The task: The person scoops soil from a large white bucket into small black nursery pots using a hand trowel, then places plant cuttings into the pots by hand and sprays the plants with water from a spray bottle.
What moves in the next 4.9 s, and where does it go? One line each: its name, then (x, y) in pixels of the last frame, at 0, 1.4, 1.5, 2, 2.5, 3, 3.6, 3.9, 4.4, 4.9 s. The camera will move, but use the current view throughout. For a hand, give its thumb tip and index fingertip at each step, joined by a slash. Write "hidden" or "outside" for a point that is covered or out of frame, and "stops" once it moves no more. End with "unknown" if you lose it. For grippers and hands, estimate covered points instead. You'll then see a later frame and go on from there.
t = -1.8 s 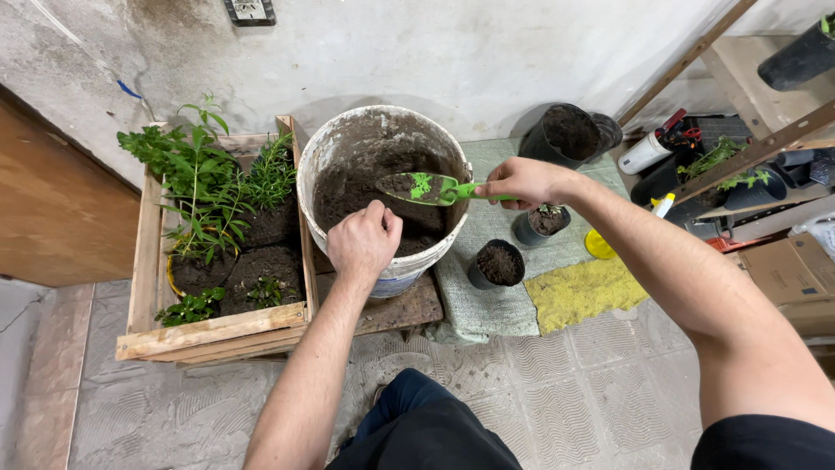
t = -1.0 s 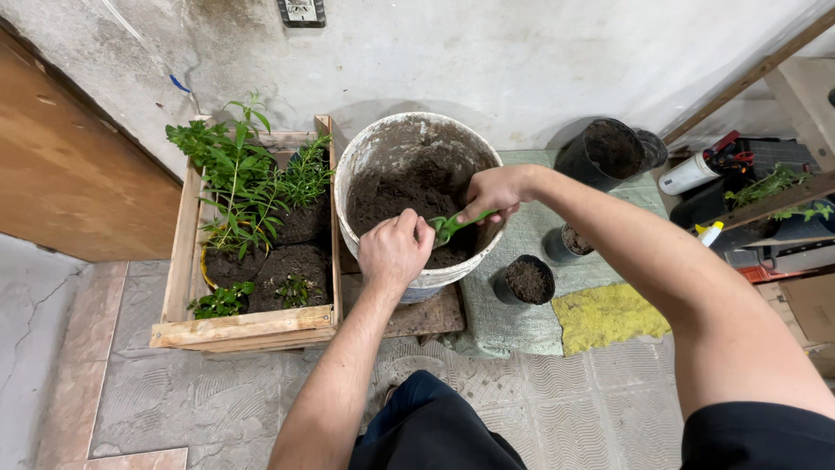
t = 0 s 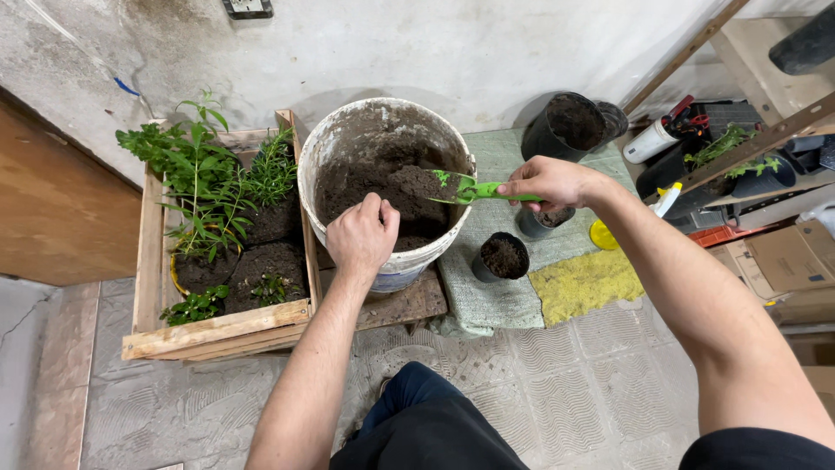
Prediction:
green hand trowel: (465, 189) (539, 270) (539, 272) (543, 279) (545, 278) (543, 271) (546, 271) (541, 278) (545, 282) (545, 260)
right hand: (498, 192)/(514, 206) (545, 311)/(552, 292) (544, 311)/(551, 294) (558, 323)/(562, 304) (565, 318)/(565, 299) (561, 310)/(560, 291) (565, 310)/(563, 292) (567, 314)/(563, 297) (576, 318)/(569, 300) (572, 293)/(568, 277)

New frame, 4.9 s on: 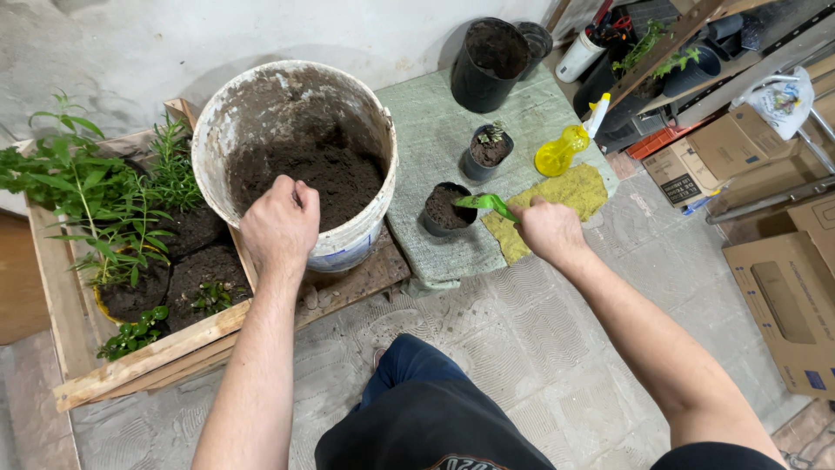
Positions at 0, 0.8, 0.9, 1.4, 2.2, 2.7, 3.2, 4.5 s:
green hand trowel: (488, 202) (403, 190) (392, 189) (329, 180) stops
small leafy plant cutting: (491, 136) (491, 136) (491, 136) (491, 136) (491, 136) (491, 142) (490, 138) (464, 179)
left hand: (300, 184)/(293, 205) (298, 185)/(294, 205) (298, 186)/(295, 206) (316, 190)/(307, 185) (484, 163)/(480, 147) (473, 160)/(473, 154) (477, 150)/(475, 148) (436, 219)/(409, 184)
right hand: (518, 230)/(512, 215) (326, 173)/(324, 166) (317, 184)/(312, 170) (425, 132)/(425, 97) (498, 165)/(503, 153) (484, 161)/(490, 149) (486, 152)/(491, 142) (461, 191)/(463, 186)

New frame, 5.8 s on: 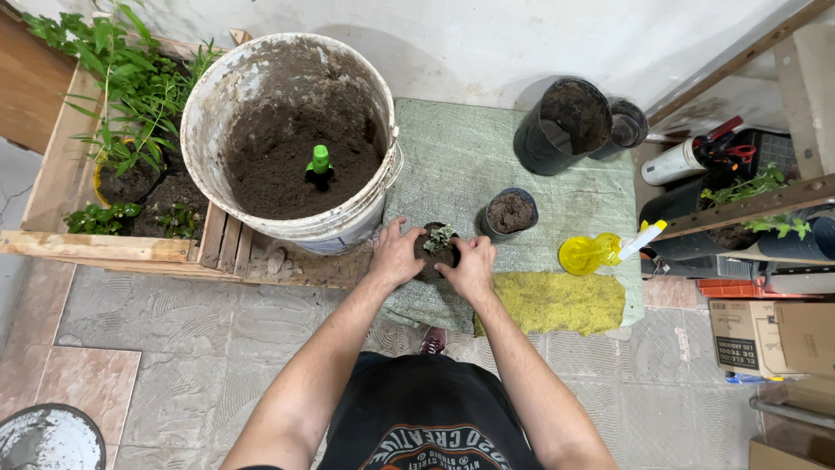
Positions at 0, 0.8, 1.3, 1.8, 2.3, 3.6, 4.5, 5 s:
small gray nursery pot: (508, 214) (508, 214) (508, 214) (508, 214) (508, 214) (501, 203) (216, 96) (260, 94)
left hand: (425, 263)/(425, 235) (429, 261)/(425, 242) (429, 255)/(424, 247) (427, 260)/(424, 251) (427, 255)/(422, 240) (433, 227)/(427, 213) (251, 143)/(157, 91) (277, 109)/(255, 56)
right hand: (436, 269)/(451, 242) (439, 265)/(446, 247) (444, 261)/(446, 257) (441, 252)/(447, 244) (438, 258)/(441, 250) (481, 213)/(518, 194) (246, 122)/(274, 107) (315, 137)/(333, 123)

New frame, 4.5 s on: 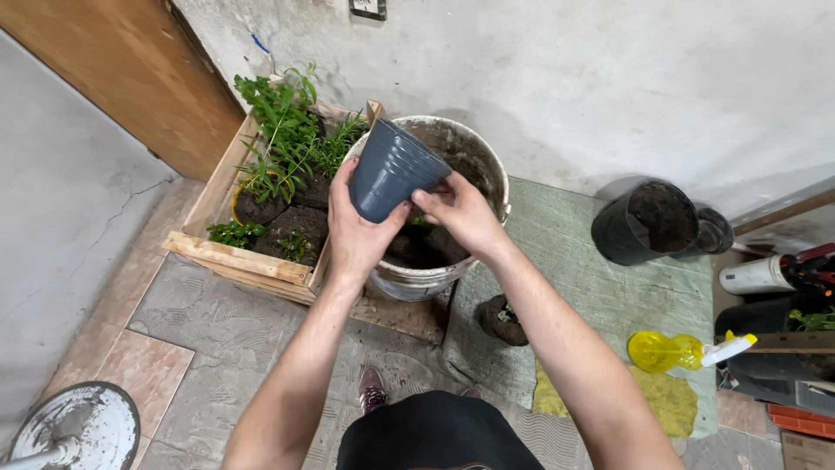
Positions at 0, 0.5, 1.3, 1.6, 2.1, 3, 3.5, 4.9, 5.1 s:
green hand trowel: (417, 219) (417, 219) (428, 226) (439, 200) (447, 235) (470, 238) (444, 213) (420, 212) (443, 228)
small gray nursery pot: (394, 171) (406, 166) (398, 159) (393, 153) (390, 149) (388, 149) (383, 141) stops
left hand: (406, 209)/(352, 161) (414, 179)/(409, 137) (391, 170)/(372, 137) (392, 167)/(363, 136) (393, 163)/(362, 135) (390, 162)/(359, 135) (385, 159)/(350, 133) (379, 159)/(345, 135) (378, 158)/(345, 133)
right hand: (409, 193)/(424, 181) (439, 206)/(453, 196) (451, 239)/(453, 241) (472, 212)/(480, 221) (466, 229)/(477, 231) (489, 249)/(503, 249) (461, 239)/(469, 238) (437, 227)/(444, 229) (467, 234)/(478, 234)

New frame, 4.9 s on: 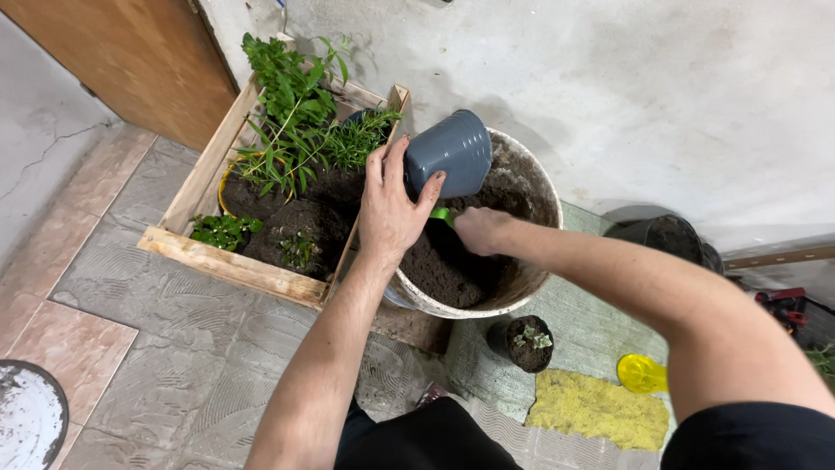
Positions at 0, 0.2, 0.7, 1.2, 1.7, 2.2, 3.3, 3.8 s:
green hand trowel: (442, 215) (476, 243) (445, 256) (479, 239) (486, 223) (473, 238) (489, 243) (489, 243)
small gray nursery pot: (447, 157) (449, 155) (449, 157) (452, 157) (457, 161) (471, 190) (790, 324) (761, 269)
left hand: (443, 174)/(405, 137) (443, 173)/(406, 136) (443, 175)/(406, 138) (445, 173)/(409, 137) (455, 180)/(419, 141) (451, 218)/(466, 185) (701, 354)/(721, 289) (588, 322)/(581, 305)
right hand: (466, 238)/(472, 240) (512, 259)/(522, 259) (477, 268)/(477, 263) (499, 247)/(515, 248) (510, 236)/(523, 249) (482, 269)/(493, 237) (778, 338)/(781, 335) (748, 287)/(748, 284)

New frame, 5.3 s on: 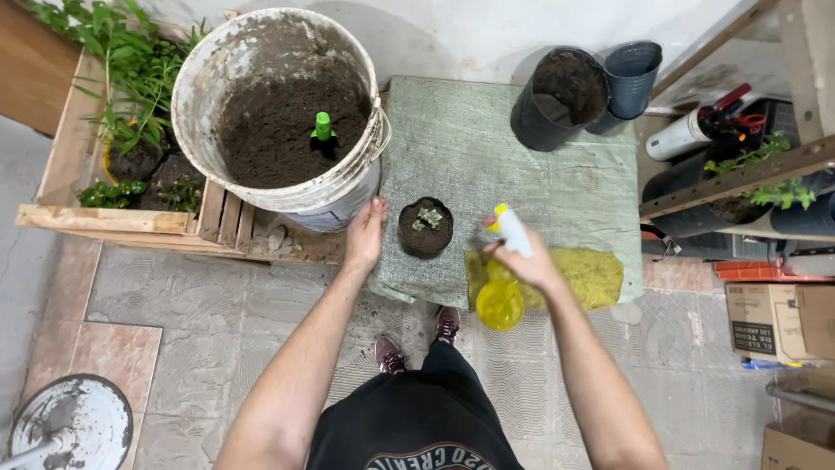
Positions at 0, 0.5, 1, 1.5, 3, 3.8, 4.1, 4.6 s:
yellow spray bottle: (504, 279) (489, 311) (492, 292) (509, 275) (371, 267) (329, 275) (318, 274) (318, 268)
left hand: (374, 198)/(385, 203) (394, 189)/(403, 195) (404, 194)/(404, 193) (413, 187)/(412, 186) (399, 238)/(406, 190) (369, 253)/(378, 245) (364, 260)/(374, 256) (365, 256)/(377, 249)
right hand: (491, 251)/(484, 220) (456, 281)/(456, 275) (461, 271)/(461, 266) (472, 255)/(471, 249) (364, 223)/(396, 177) (467, 175)/(447, 183) stops

